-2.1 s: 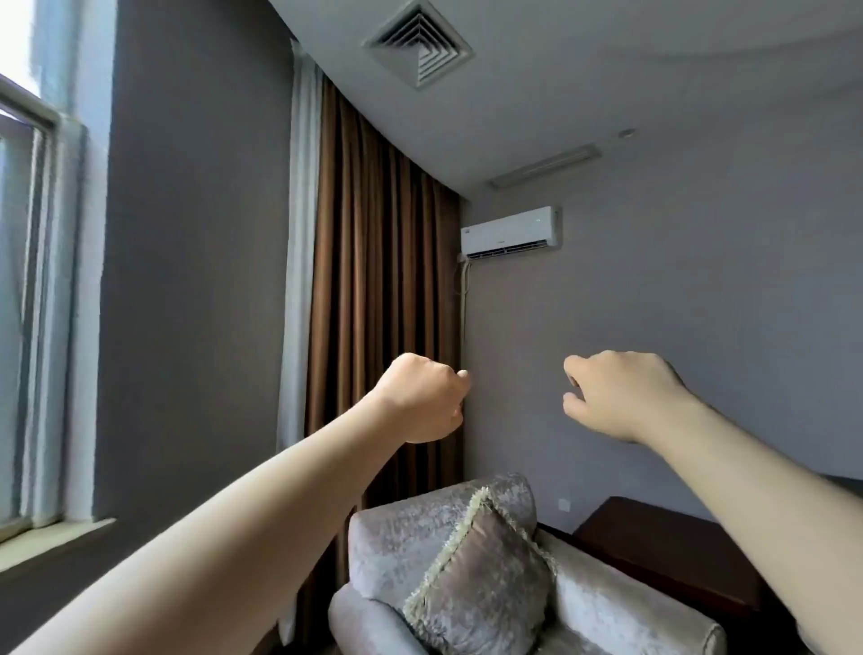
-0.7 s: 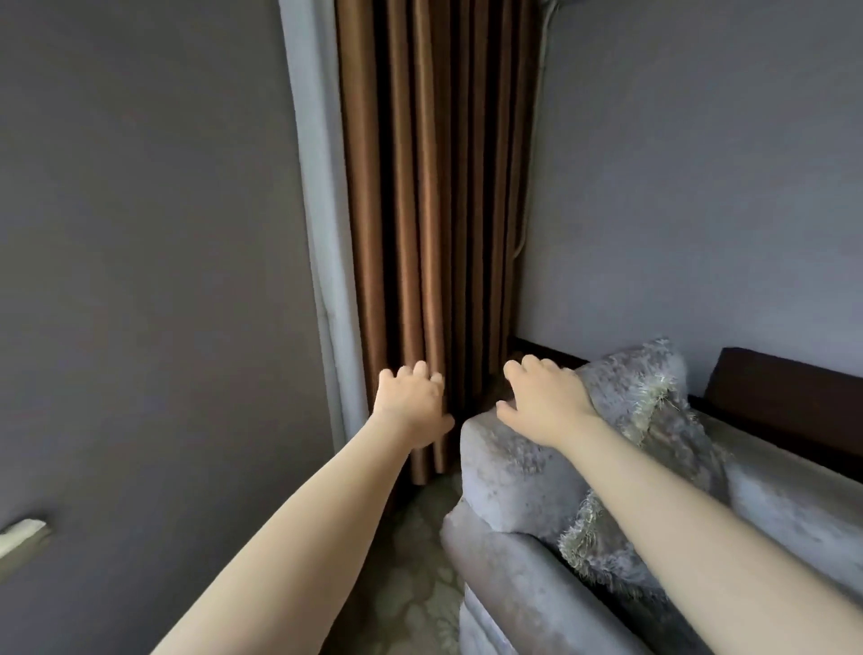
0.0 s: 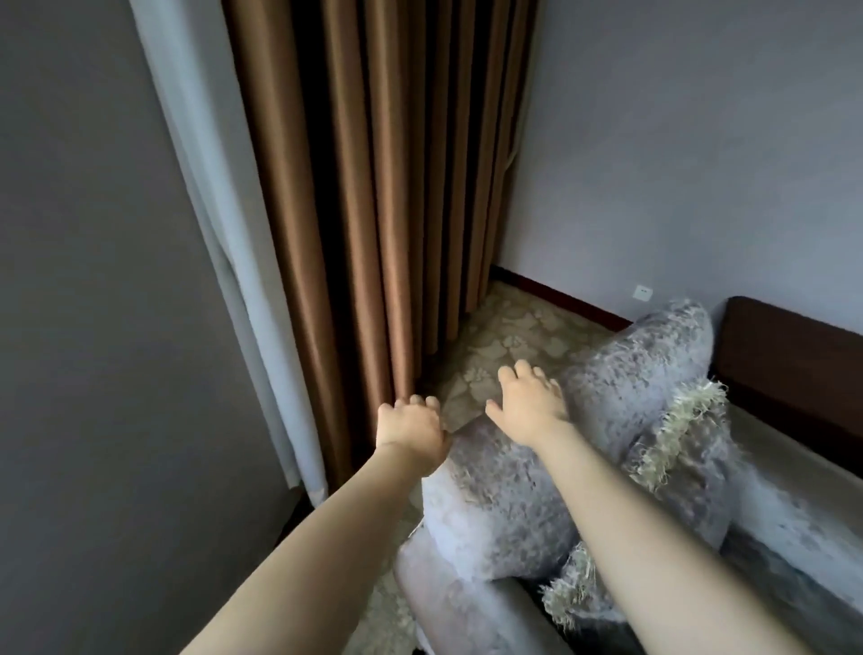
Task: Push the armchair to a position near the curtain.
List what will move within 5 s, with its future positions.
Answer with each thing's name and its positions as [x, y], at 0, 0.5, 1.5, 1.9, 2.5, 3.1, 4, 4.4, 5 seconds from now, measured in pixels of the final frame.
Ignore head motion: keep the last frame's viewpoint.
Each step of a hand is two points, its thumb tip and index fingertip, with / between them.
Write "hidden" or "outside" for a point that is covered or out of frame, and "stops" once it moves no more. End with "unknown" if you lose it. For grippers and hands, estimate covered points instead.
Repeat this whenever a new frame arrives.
grey velvet armchair: [620, 506] [614, 477] [615, 473] [636, 473] [630, 489] [586, 497] [575, 472] [565, 502] [564, 501]
left hand: [446, 424]/[426, 404] [478, 426]/[463, 449] [483, 452]/[456, 460] [505, 461]/[475, 467] [488, 464]/[462, 471] [437, 460]/[416, 467] [436, 470]/[421, 479] [430, 512]/[411, 523] [430, 512]/[411, 527]
right hand: [487, 397]/[503, 376] [461, 416]/[470, 429] [469, 440]/[483, 454] [492, 447]/[506, 462] [476, 450]/[491, 460] [438, 434]/[445, 449] [432, 450]/[443, 456] [428, 493]/[438, 493] [428, 493]/[437, 496]

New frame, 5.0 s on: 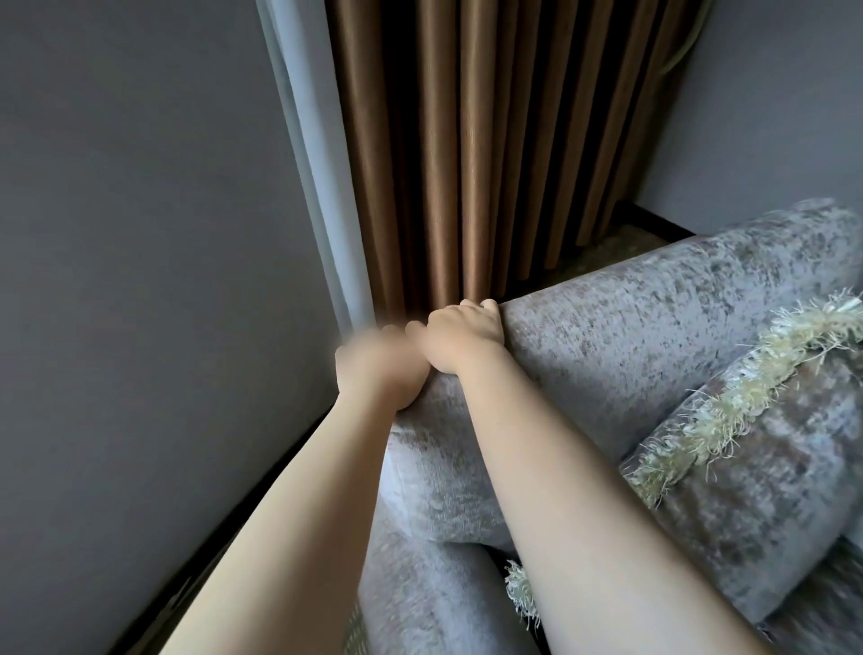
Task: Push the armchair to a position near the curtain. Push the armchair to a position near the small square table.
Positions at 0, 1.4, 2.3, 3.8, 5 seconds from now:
grey velvet armchair: [620, 432] [623, 529] [572, 609] [506, 373] [748, 317]
left hand: [412, 335]/[393, 351] [355, 416]/[334, 439] [308, 400]/[298, 377] [522, 210]/[548, 181] [757, 203]/[781, 192]
right hand: [415, 316]/[435, 336] [360, 392]/[390, 399] [365, 360]/[400, 380] [532, 226]/[590, 185] [704, 235]/[797, 229]

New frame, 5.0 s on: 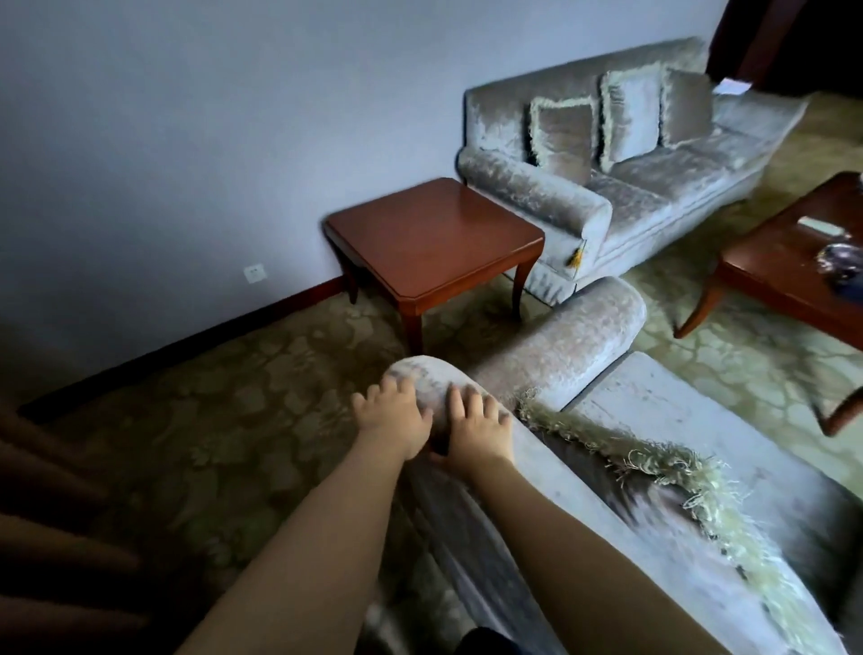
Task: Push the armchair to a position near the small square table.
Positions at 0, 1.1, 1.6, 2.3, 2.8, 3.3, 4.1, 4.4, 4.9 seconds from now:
grey velvet armchair: [634, 493] [611, 409] [621, 410] [646, 405] [636, 416] [648, 414] [652, 410] [654, 414] [665, 408]
left hand: [428, 401]/[404, 370] [446, 351]/[416, 354] [446, 346]/[417, 351] [445, 336]/[428, 348] [446, 347]/[428, 355] [452, 345]/[433, 352] [459, 343]/[439, 349] [458, 342]/[439, 348] [469, 329]/[451, 335]
right hand: [426, 452]/[455, 381] [424, 430]/[461, 364] [428, 436]/[463, 374] [439, 427]/[476, 362] [445, 436]/[480, 371] [457, 435]/[488, 367] [466, 434]/[498, 366] [466, 437]/[496, 365] [484, 423]/[510, 353]

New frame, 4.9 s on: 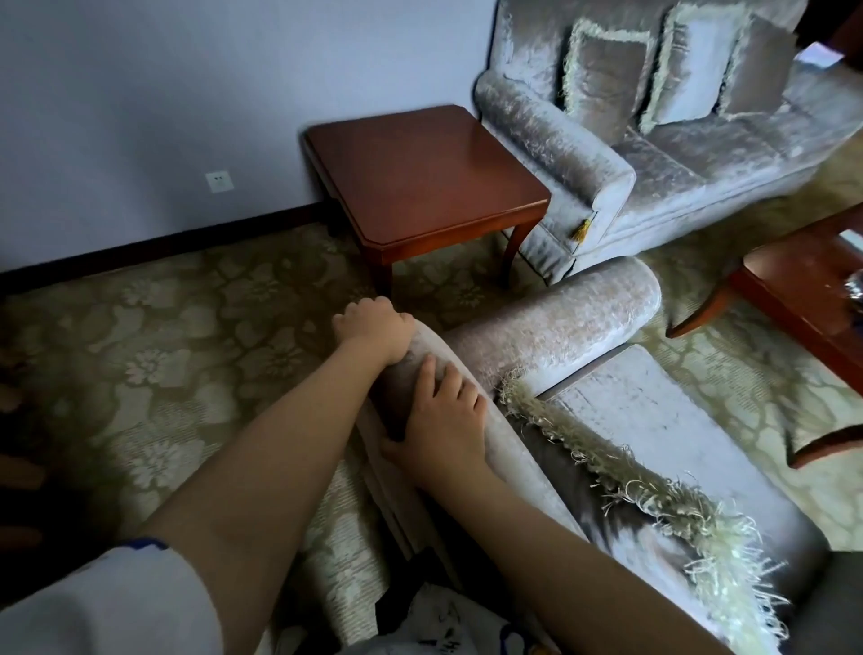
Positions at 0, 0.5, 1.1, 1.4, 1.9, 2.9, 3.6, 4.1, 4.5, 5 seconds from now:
grey velvet armchair: [607, 459] [604, 459] [595, 460] [598, 442] [588, 466] [602, 427] [593, 420] [609, 412] [597, 423] [598, 426]
left hand: [397, 308]/[378, 309] [392, 318]/[371, 321] [390, 321]/[369, 318] [398, 317]/[373, 320] [391, 329]/[368, 330] [400, 304]/[383, 310] [400, 304]/[383, 312] [421, 289]/[401, 293] [406, 298]/[390, 304] [405, 301]/[389, 310]
right hand: [378, 435]/[433, 352] [366, 443]/[425, 363] [361, 439]/[419, 360] [365, 438]/[425, 361] [365, 456]/[419, 371] [381, 422]/[433, 346] [381, 420]/[433, 345] [405, 403]/[458, 327] [384, 415]/[440, 341] [381, 422]/[439, 359]

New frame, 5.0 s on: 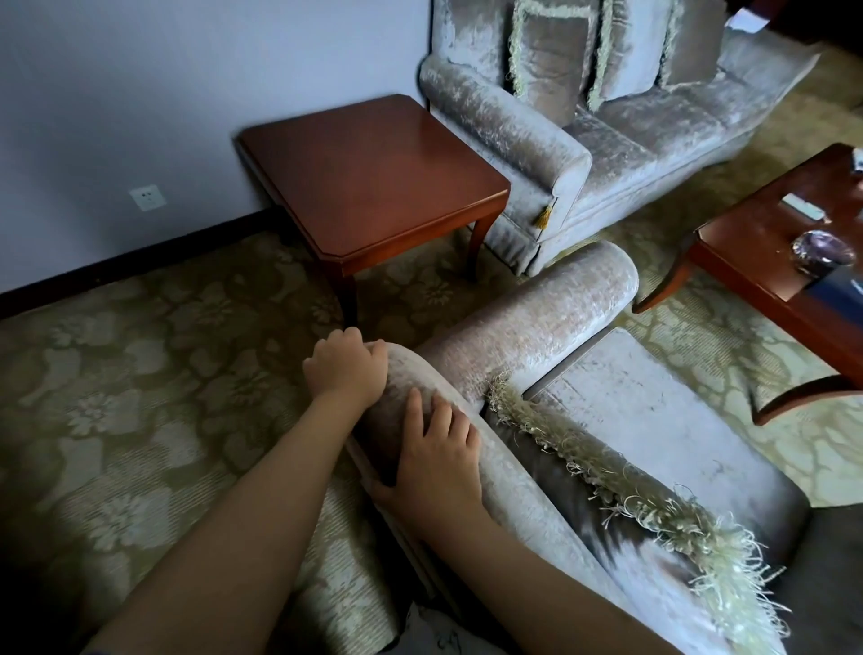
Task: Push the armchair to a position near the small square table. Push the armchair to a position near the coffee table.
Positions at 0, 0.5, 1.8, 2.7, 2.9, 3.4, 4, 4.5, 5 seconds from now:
grey velvet armchair: [600, 459] [635, 504] [668, 604] [609, 521] [611, 527] [632, 516] [637, 474] [617, 471] [630, 477]
left hand: [374, 338]/[358, 347] [381, 348]/[363, 342] [553, 531]/[538, 484] [517, 476]/[506, 460] [518, 477]/[503, 458] [527, 477]/[511, 454] [532, 402]/[519, 400] [530, 384]/[521, 382] [590, 496]/[576, 483]
right hand: [365, 486]/[420, 402] [366, 485]/[413, 389] outside [526, 487]/[541, 509] [527, 492]/[539, 511] [531, 493]/[547, 502] [549, 444]/[553, 457] [563, 458]/[568, 467] [632, 529]/[636, 546]

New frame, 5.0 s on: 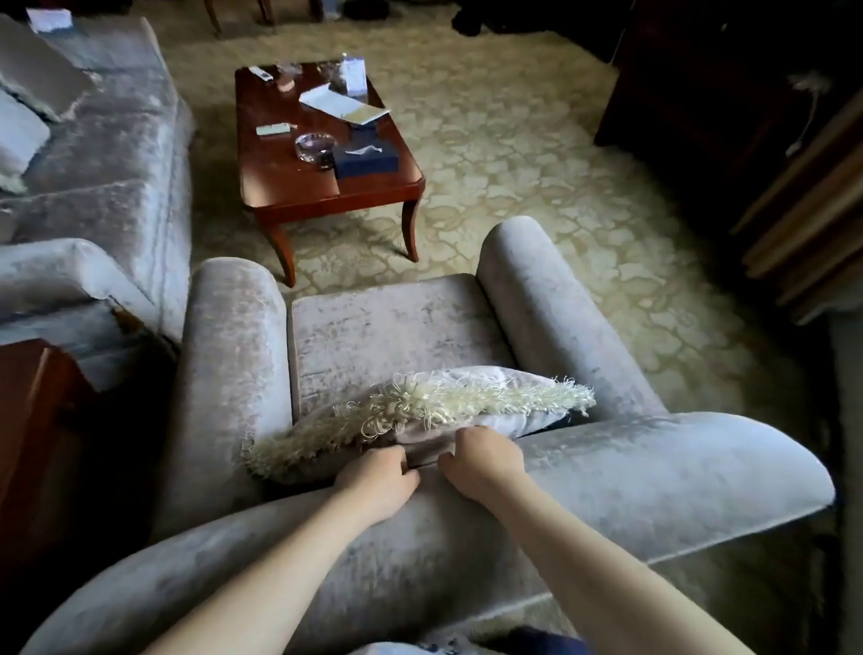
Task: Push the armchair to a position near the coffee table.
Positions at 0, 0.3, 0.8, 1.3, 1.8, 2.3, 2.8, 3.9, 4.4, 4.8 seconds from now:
grey velvet armchair: [411, 425] [451, 420] [501, 402] [494, 382] [516, 365] [517, 378] [462, 408] [367, 352] [407, 401] [432, 401]
left hand: [415, 470]/[400, 477] [563, 437]/[550, 440] [616, 407]/[598, 410] [607, 396]/[596, 402] [624, 349]/[620, 359] [567, 384]/[558, 394] [322, 487]/[293, 497] [223, 484]/[212, 494] [204, 523]/[215, 484] [246, 484]/[223, 465]
right hand: [449, 449]/[461, 447] [590, 411]/[598, 412] [656, 409]/[659, 407] [625, 398]/[620, 395] [664, 345]/[675, 352] [658, 361]/[662, 363] [360, 468]/[364, 462] [236, 468]/[257, 466] [268, 469]/[281, 462] [338, 463]/[345, 441]

